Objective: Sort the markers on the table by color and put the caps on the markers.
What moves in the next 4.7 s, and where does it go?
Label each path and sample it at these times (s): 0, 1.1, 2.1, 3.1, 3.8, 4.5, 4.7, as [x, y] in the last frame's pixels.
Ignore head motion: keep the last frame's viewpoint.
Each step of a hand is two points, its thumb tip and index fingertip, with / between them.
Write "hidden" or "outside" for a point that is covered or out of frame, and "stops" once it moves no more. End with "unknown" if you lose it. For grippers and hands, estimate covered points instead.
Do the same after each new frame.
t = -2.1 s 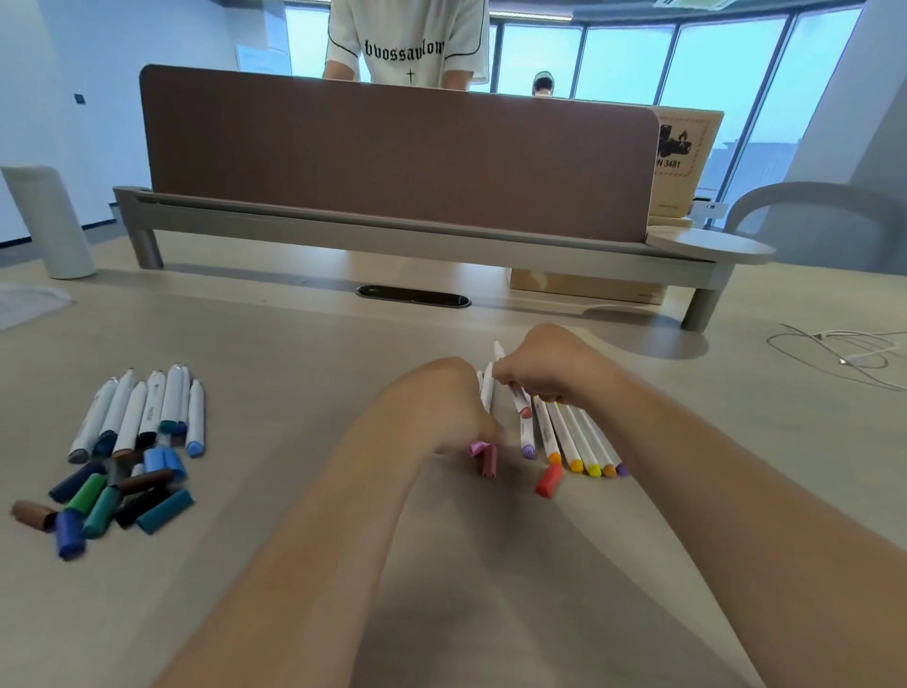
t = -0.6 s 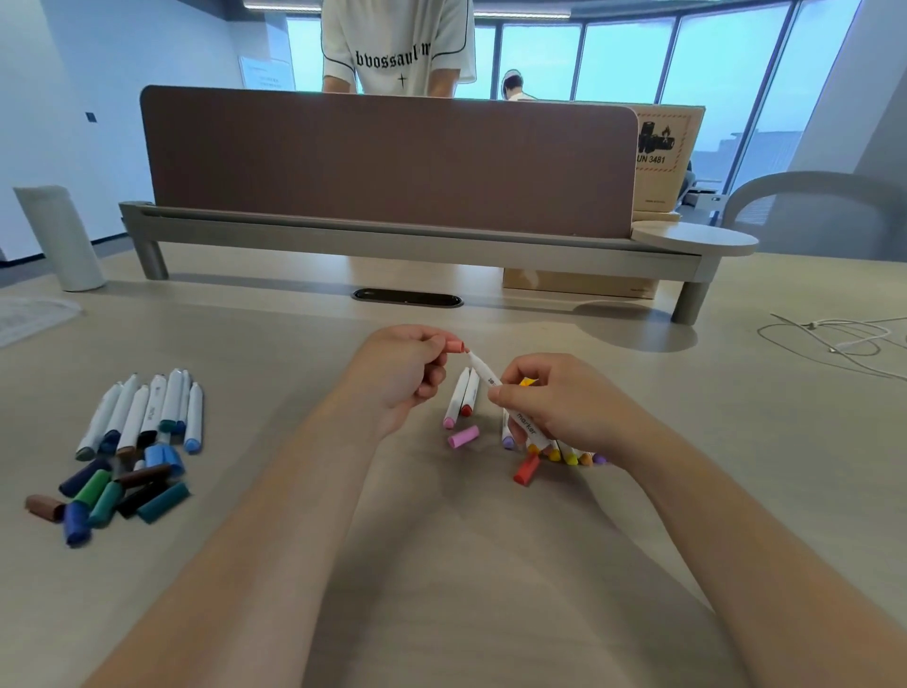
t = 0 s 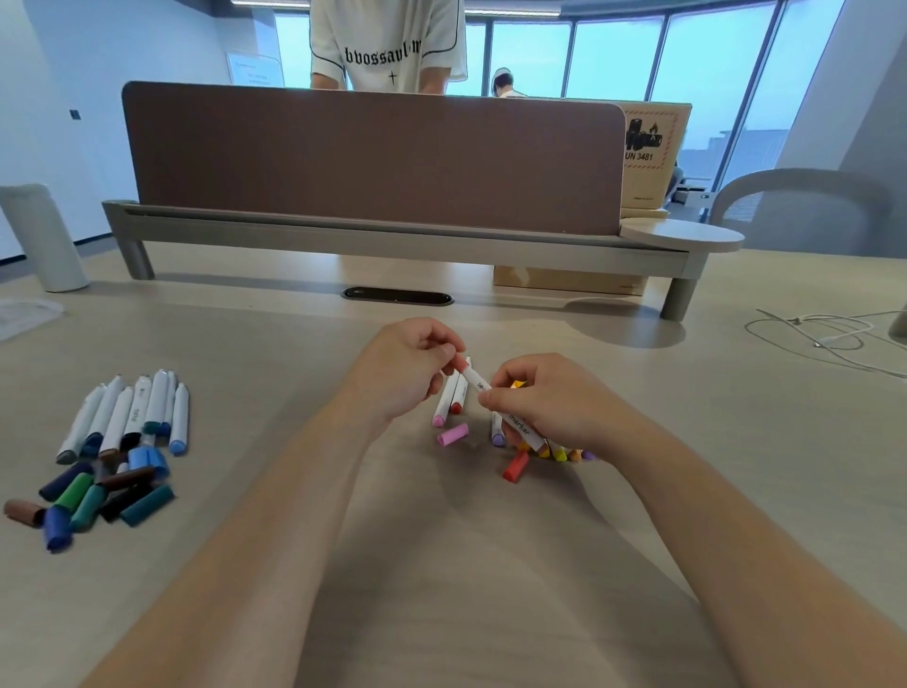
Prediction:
dusty rose cap: [458, 362] [474, 358] hidden hidden [494, 369] [494, 369] hidden
white marker with red end: [461, 393] [461, 393] [506, 362] [501, 393] [491, 410] [501, 411] [500, 395]
red cap: [516, 465] [516, 465] [516, 465] [438, 354] [445, 352] [459, 365] [466, 344]
left hand: [439, 349]/[460, 354] [412, 337]/[420, 351] [509, 417]/[482, 432] [434, 353]/[450, 348] [433, 352]/[448, 353] [443, 352]/[447, 357] [444, 340]/[461, 337]
right hand: [480, 390]/[485, 403] [487, 366]/[501, 387] [509, 372]/[517, 390] [508, 402]/[499, 410] [476, 410]/[489, 425] [484, 400]/[484, 418] [487, 380]/[492, 407]

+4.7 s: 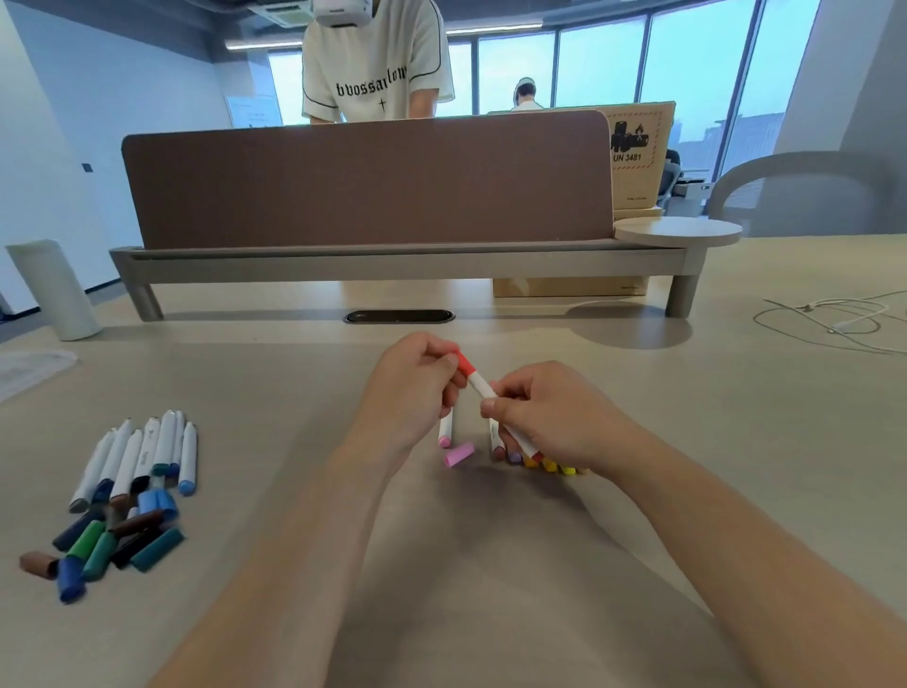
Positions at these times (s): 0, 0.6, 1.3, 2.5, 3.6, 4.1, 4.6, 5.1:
white marker with red end: [502, 411] [488, 432] [486, 425] stops
red cap: [463, 363] [479, 385] hidden [484, 386] stops
white marker with pink end: [446, 426] [446, 426] [462, 390] [469, 444] [479, 406] [475, 427] stops
pink cap: [459, 454] [459, 454] [459, 454] [428, 375] [464, 354] [464, 387] stops
left hand: [442, 360]/[459, 356] [402, 362]/[425, 354] [416, 383]/[424, 390] [426, 375]/[433, 366] [420, 362]/[431, 368] [423, 358]/[439, 363] [427, 357]/[443, 359] [179, 404]/[212, 410]
right hand: [487, 397]/[495, 424] [485, 399]/[490, 398] [456, 386]/[463, 411] [458, 427]/[459, 439] [472, 386]/[484, 407] [467, 412]/[481, 411] [466, 388]/[484, 415] [273, 393]/[297, 433]

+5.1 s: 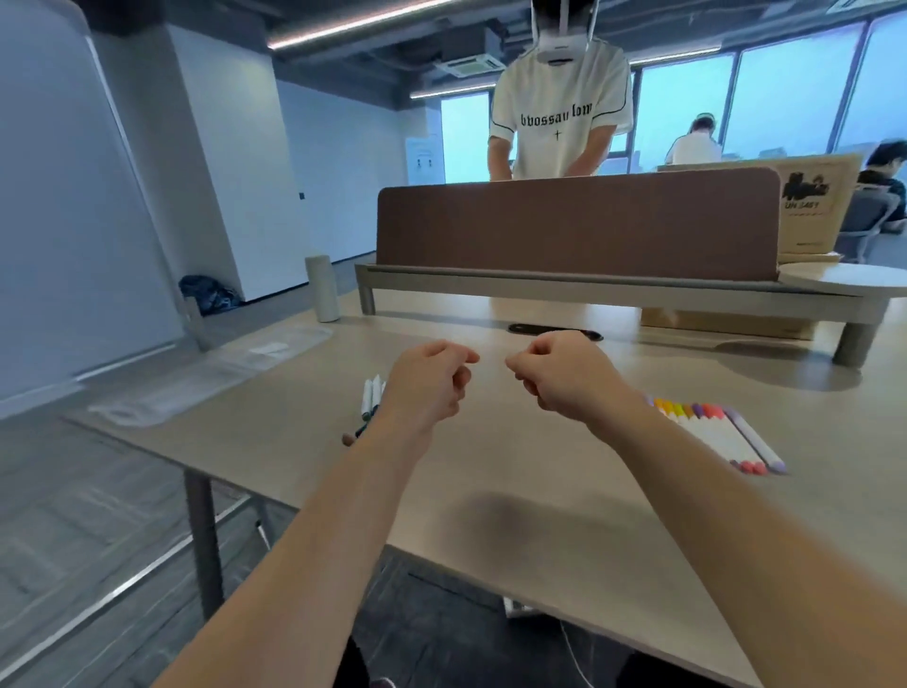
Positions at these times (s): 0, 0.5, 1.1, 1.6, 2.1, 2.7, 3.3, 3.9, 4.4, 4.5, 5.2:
white marker with light blue end: [416, 404] [416, 404] [419, 404] [445, 382] [440, 388] [448, 378] [416, 382] [410, 394] [410, 398] [409, 397] [417, 382]
light blue cap: [401, 422] [401, 422] [401, 422] hidden hidden hidden [383, 379] [379, 377] [383, 384] [383, 383] [398, 362]
bright blue cap: [410, 427] [410, 427] [410, 427] [416, 427] [423, 427] [433, 430] stops
left hand: [463, 357]/[479, 363] [343, 370]/[355, 375] [364, 384]/[367, 390] [402, 411]/[388, 406] [406, 418]/[384, 401] [419, 421]/[396, 378] [381, 390]/[382, 396] [367, 381]/[375, 375] [370, 382]/[378, 377] [372, 381]/[380, 375] [381, 364]/[385, 354]
right hand: [513, 359]/[523, 385] [419, 379]/[426, 394] [424, 409]/[430, 418] [442, 399]/[447, 401] [433, 402]/[439, 407] [439, 400]/[449, 404] [406, 391]/[417, 399] [404, 405]/[415, 414] [403, 407]/[411, 413] [402, 407]/[411, 414] [411, 389]/[427, 407]

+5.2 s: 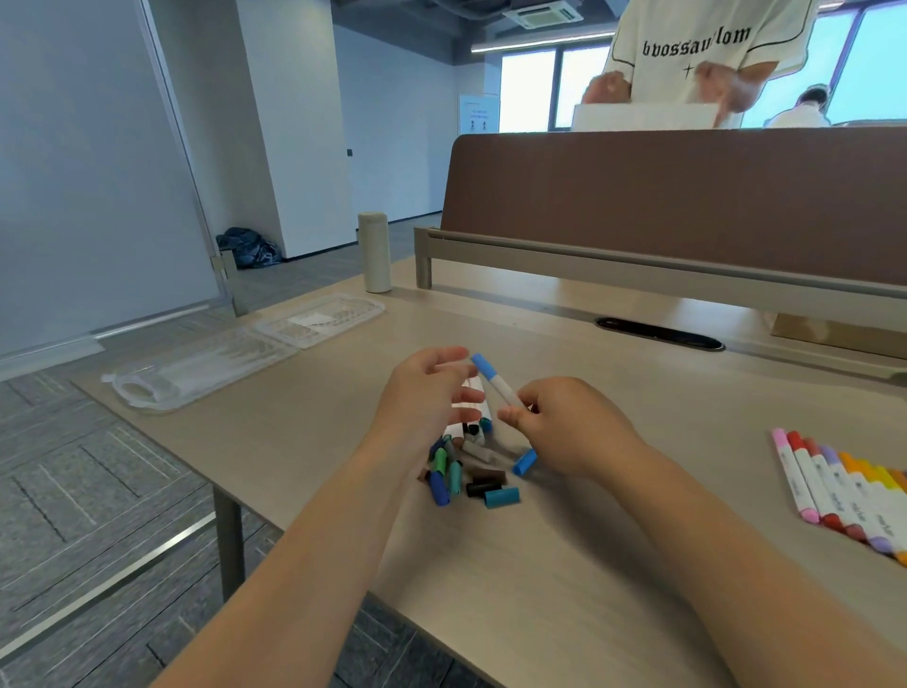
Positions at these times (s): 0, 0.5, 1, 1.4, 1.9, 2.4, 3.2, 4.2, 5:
white marker with light blue end: [512, 399] [519, 402] [524, 428] stops
light blue cap: [483, 366] [509, 384] hidden hidden hidden [512, 384] stops
white marker with sea green end: hidden [476, 404] [472, 403] [474, 402] [485, 414] [496, 402] [538, 404] [526, 415] [522, 417]
sea green cap: [455, 478] [455, 478] [455, 478] [455, 478] [455, 478] [455, 478] hidden hidden [462, 429]
dark teal cap: [502, 496] [502, 496] [502, 496] [502, 496] [502, 496] [502, 496] [512, 479] [487, 466] [487, 466]
left hand: [463, 367]/[467, 353] [436, 379]/[452, 381] [427, 375]/[445, 379] [422, 379]/[439, 382] [430, 381]/[446, 385] [452, 426]/[456, 433] [504, 479]/[487, 489] [459, 437]/[455, 461] [453, 428]/[438, 448]
right hand: [499, 405]/[519, 432] [532, 418]/[540, 420] [488, 400]/[495, 407] [497, 416]/[498, 417] [493, 411]/[495, 411] [504, 416]/[515, 430] [531, 414]/[526, 417] [511, 406]/[513, 425] [501, 412]/[503, 423]

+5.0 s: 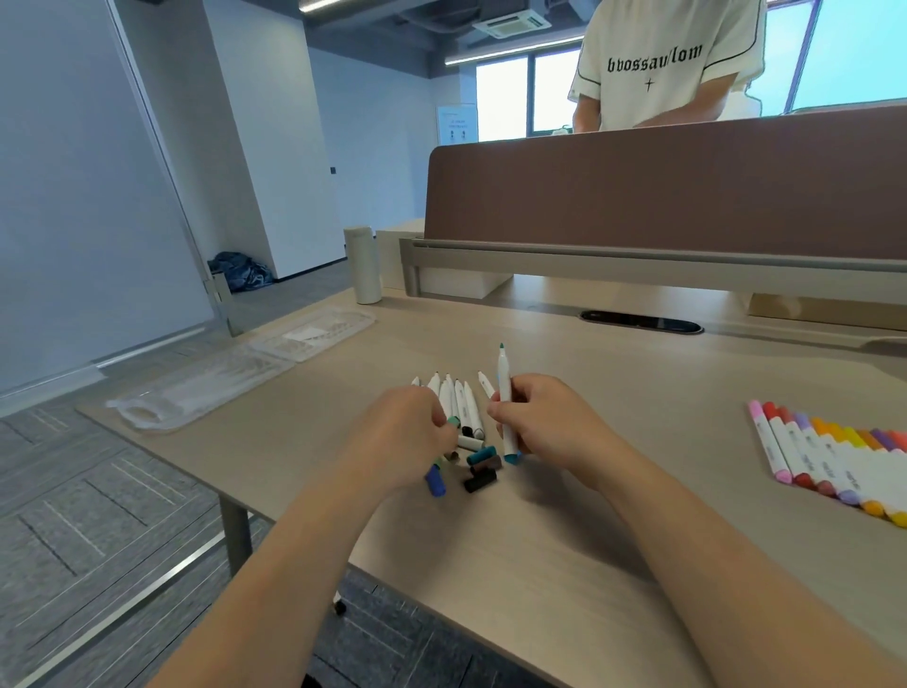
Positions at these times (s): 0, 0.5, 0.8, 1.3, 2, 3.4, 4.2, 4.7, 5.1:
white marker with sea green end: [506, 404] [480, 426] [482, 434] [486, 429] [546, 396] hidden [568, 406] stops
sea green cap: [453, 423] [430, 384] [433, 388] [444, 394] [519, 362] hidden [563, 380] stops
white marker with dark blue end: [486, 386] [486, 386] [486, 386] [486, 386] [486, 386] [466, 391] [497, 453] [499, 464] [491, 477]
dark blue cap: [435, 482] [435, 482] [435, 482] [435, 482] [435, 482] [433, 471] hidden hidden [429, 420]
left hand: [445, 422]/[432, 442] [413, 383]/[428, 381] [415, 383]/[431, 381] [429, 378]/[432, 379] [469, 355]/[479, 323] [444, 485]/[423, 467] [439, 486]/[430, 487] [442, 453]/[434, 471] [417, 423]/[432, 424]
right hand: [489, 404]/[492, 414] [463, 425]/[456, 409] [460, 432]/[455, 424] [466, 428]/[464, 414] [536, 389]/[543, 403] [489, 418]/[503, 411] [487, 441]/[504, 446] [486, 451]/[503, 452] [472, 470]/[482, 470]

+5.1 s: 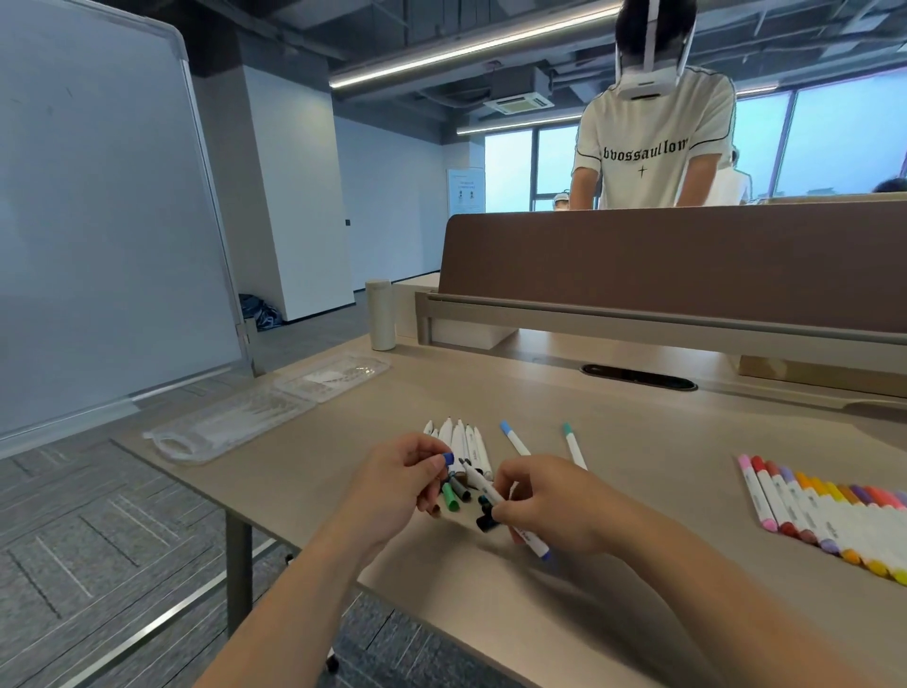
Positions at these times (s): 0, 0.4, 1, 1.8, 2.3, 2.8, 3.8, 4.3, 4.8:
white marker with dark blue end: [505, 511] [506, 512] [512, 460] [553, 471] stops
dark blue cap: [446, 460] [453, 469] [478, 430] hidden hidden hidden hidden hidden hidden
white marker with light gray end: [480, 451] [480, 451] [480, 451] [480, 451] [482, 463] [495, 430] [495, 460] [503, 464] [525, 441]
light gray cap: [480, 483] [480, 483] [480, 483] [480, 483] [480, 483] [483, 484] [448, 422] [457, 437] [505, 421]
left hand: [435, 462]/[449, 463] [450, 469]/[462, 462] [459, 426]/[474, 412] [449, 420]/[469, 419] [423, 429]/[437, 430] [473, 470]/[488, 465] [443, 419]/[455, 418] [456, 437]/[469, 442] [448, 415]/[464, 403]
right hand: [486, 506]/[495, 506] [486, 506]/[487, 510] [502, 452]/[510, 482] [504, 431]/[512, 438] [493, 448]/[489, 450] [498, 441]/[511, 449] [489, 462]/[488, 464] [489, 459]/[486, 468] [527, 447]/[540, 462]

